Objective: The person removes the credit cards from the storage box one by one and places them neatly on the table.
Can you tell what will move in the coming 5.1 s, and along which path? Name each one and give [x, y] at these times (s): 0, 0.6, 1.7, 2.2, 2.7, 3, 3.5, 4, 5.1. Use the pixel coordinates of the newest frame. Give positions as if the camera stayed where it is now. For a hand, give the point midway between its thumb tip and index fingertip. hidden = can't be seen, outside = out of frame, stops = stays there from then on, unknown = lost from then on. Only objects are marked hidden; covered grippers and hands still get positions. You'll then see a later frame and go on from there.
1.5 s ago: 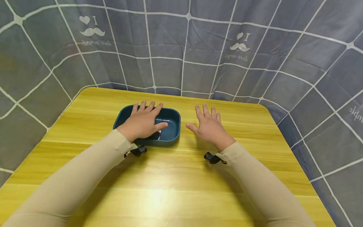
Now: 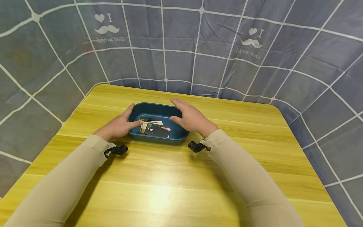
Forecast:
black chip card: [157, 131] [157, 131] [156, 132] [154, 132] [153, 131] [152, 129] [154, 126] [159, 119] [214, 112]
right hand: [168, 109] [156, 117] [155, 129] [157, 128] [158, 131] [157, 129] [158, 125] [163, 118] [217, 111]

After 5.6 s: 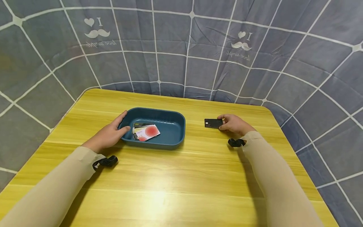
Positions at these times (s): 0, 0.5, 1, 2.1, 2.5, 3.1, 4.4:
right hand: [216, 124] [216, 125] [215, 125] [216, 125] [217, 123] [217, 123] [176, 102]

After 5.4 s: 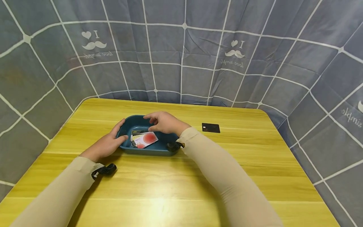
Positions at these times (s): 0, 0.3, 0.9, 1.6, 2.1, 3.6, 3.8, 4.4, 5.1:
white and pink card with red circle: [146, 140] [146, 140] [146, 141] [144, 142] [144, 140] [144, 135] [144, 134] [147, 126] [162, 116]
right hand: [144, 124] [144, 125] [150, 138] [149, 140] [149, 138] [148, 132] [148, 130] [152, 124] [167, 113]

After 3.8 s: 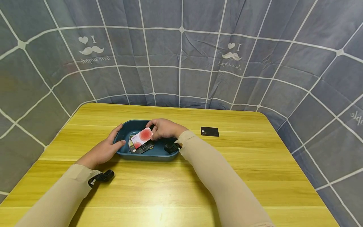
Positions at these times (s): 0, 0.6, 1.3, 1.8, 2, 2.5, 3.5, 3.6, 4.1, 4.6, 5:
white and pink card with red circle: [142, 138] [145, 130] [160, 119] [177, 119] [184, 121] [201, 122] [231, 130] stops
right hand: [146, 134] [150, 127] [165, 116] [181, 117] [189, 118] [206, 120] [235, 130] stops

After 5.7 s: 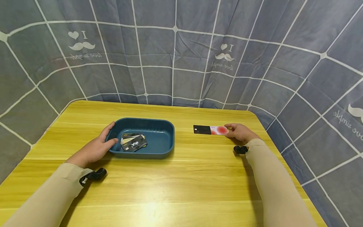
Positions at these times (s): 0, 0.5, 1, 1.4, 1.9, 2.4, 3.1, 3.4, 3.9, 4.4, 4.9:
right hand: [223, 131] [223, 132] [223, 132] [223, 131] [225, 123] [205, 108] [181, 105] [174, 107] [160, 111] unknown

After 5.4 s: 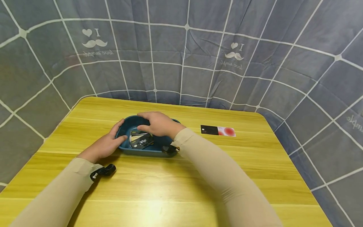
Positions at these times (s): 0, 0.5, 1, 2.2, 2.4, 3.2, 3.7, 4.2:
dark VIP card: [142, 141] [142, 141] [142, 141] [146, 138] [146, 138] [145, 135] stops
right hand: [135, 121] [133, 126] [138, 130] [149, 134] [149, 134] [150, 132] [149, 134] [150, 131]

